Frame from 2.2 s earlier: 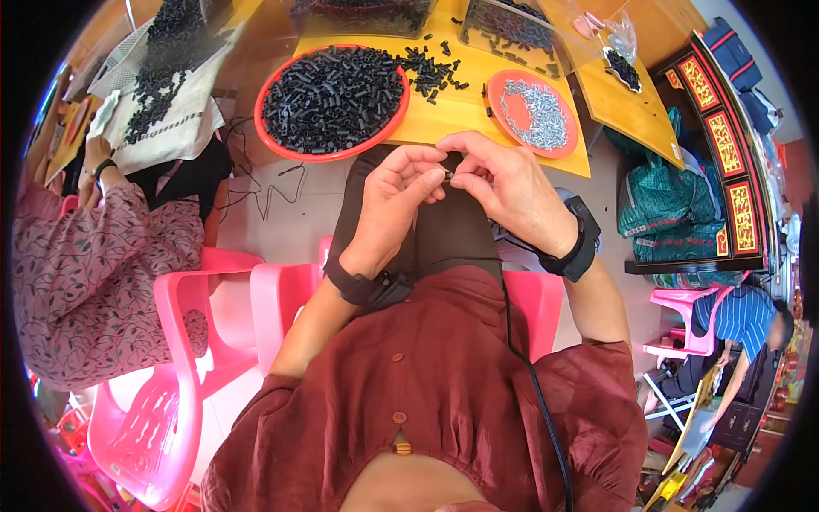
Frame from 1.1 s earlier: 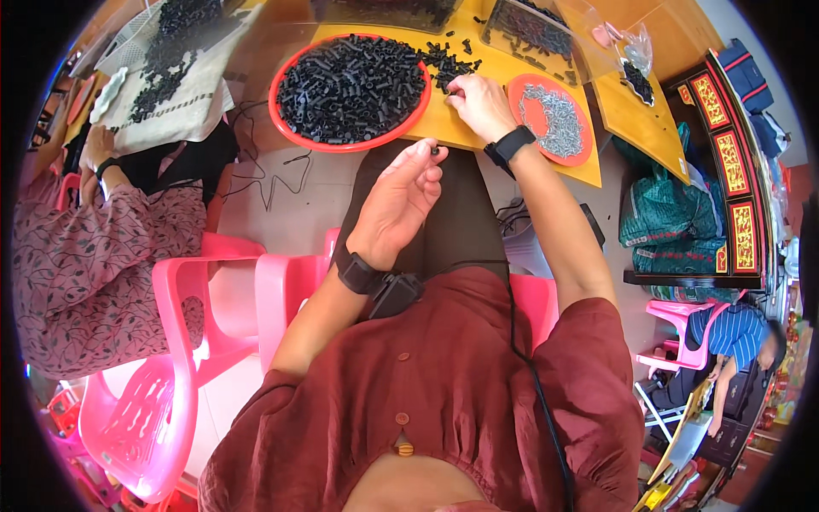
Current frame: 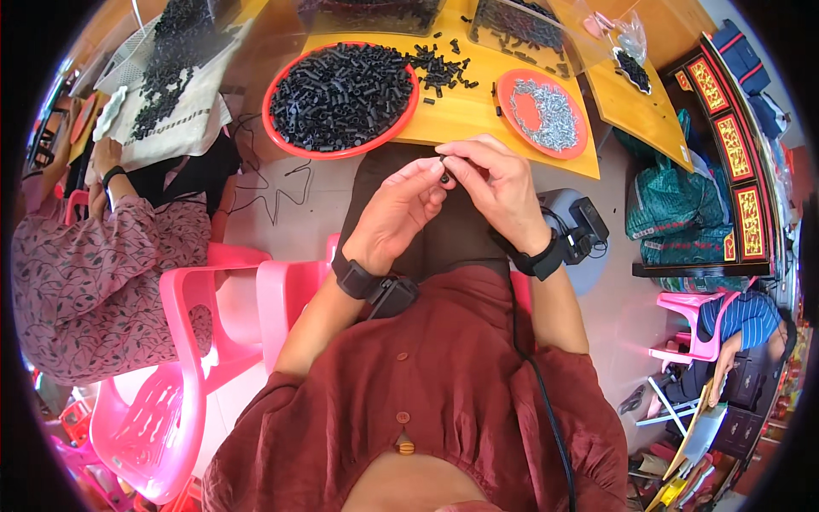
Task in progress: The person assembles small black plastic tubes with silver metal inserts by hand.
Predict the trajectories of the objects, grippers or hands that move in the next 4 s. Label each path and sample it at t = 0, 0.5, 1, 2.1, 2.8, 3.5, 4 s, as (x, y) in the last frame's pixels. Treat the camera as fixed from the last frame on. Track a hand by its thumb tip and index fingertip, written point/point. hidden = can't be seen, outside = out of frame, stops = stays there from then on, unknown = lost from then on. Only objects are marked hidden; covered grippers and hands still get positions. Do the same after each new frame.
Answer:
small black plastic tube: (445, 177) (446, 167) (446, 166) (449, 178) (448, 161) (491, 197) (488, 207)
small black plastic tube: (443, 159) (460, 168) (457, 172) (453, 184) (461, 173) (494, 210) (494, 209)
left hand: (433, 166)/(444, 165) (435, 167)/(442, 147) (434, 164)/(440, 150) (437, 176)/(447, 165) (453, 172)/(458, 152) (488, 201)/(484, 224) (478, 189)/(486, 222)
right hand: (456, 162)/(453, 150) (467, 178)/(470, 166) (464, 182)/(470, 171) (464, 189)/(450, 189) (465, 196)/(467, 159) (489, 227)/(517, 198) (484, 218)/(512, 205)

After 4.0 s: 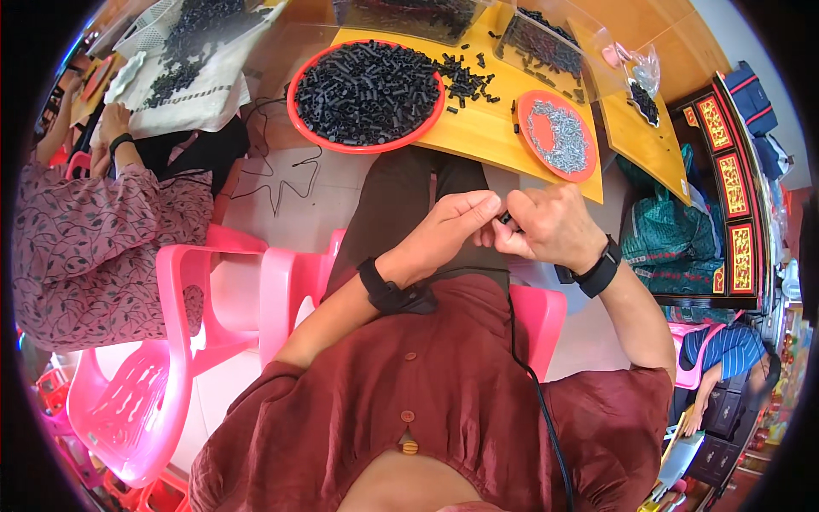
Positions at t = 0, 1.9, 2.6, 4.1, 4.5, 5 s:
small black plastic tube: hidden hidden hidden hidden (458, 172) (472, 181)
left hand: (496, 199)/(499, 232) (440, 167)/(451, 165) (456, 172)/(465, 167) (454, 170)/(464, 175) (445, 164)/(460, 161) (459, 174)/(467, 170)
right hand: (497, 227)/(525, 218) (555, 132)/(558, 132) (516, 150)/(508, 143) (479, 174)/(476, 169) (490, 179)/(489, 174) (493, 179)/(494, 173)

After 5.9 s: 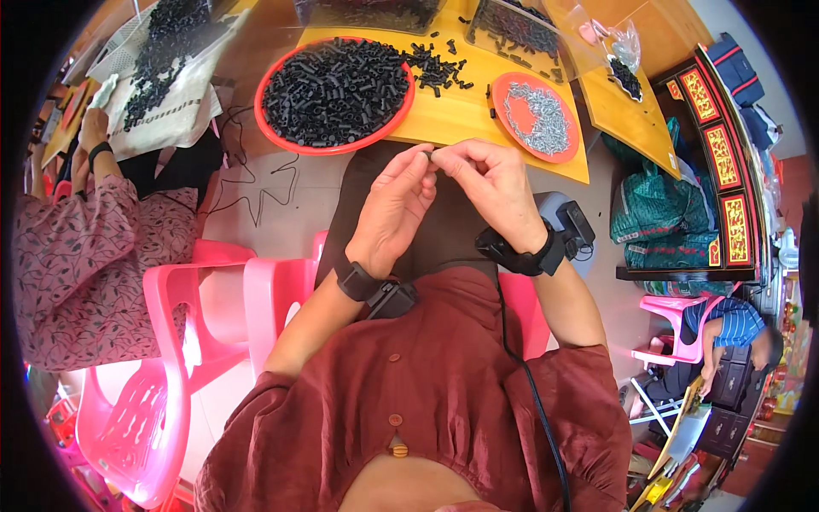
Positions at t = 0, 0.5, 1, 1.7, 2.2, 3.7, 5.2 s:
small black plastic tube: (429, 155) (426, 154) (421, 152) (435, 158) (439, 166) (436, 186) (444, 207)
small black plastic tube: hidden hidden (442, 79) (445, 162) (444, 178) (450, 195) (450, 209)
left hand: (418, 158)/(427, 147) (408, 153)/(421, 149) (405, 151)/(417, 146) (424, 158)/(433, 145) (428, 165)/(440, 151) (439, 190)/(451, 176) (437, 198)/(444, 218)
right hand: (446, 156)/(443, 158) (448, 80)/(447, 77) (447, 81)/(447, 81) (450, 172)/(454, 157) (457, 187)/(469, 165) (446, 216)/(454, 181) (444, 218)/(471, 205)

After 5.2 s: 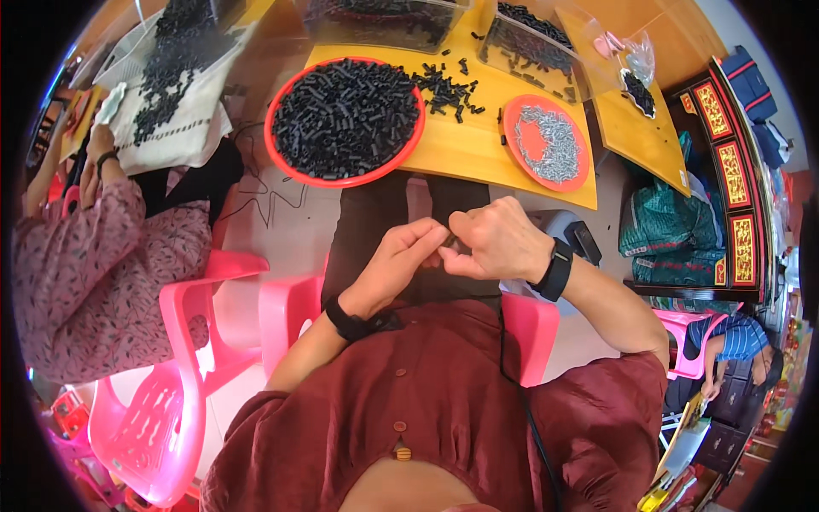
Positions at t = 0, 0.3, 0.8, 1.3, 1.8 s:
left hand: (442, 233)/(448, 251) (434, 212)/(444, 229) (441, 221)/(448, 234) (437, 213)/(443, 219) (444, 216)/(447, 196)
right hand: (448, 252)/(475, 239) (478, 171)/(504, 174) (466, 83)/(474, 78) (459, 87)/(462, 82) (455, 200)/(444, 185)

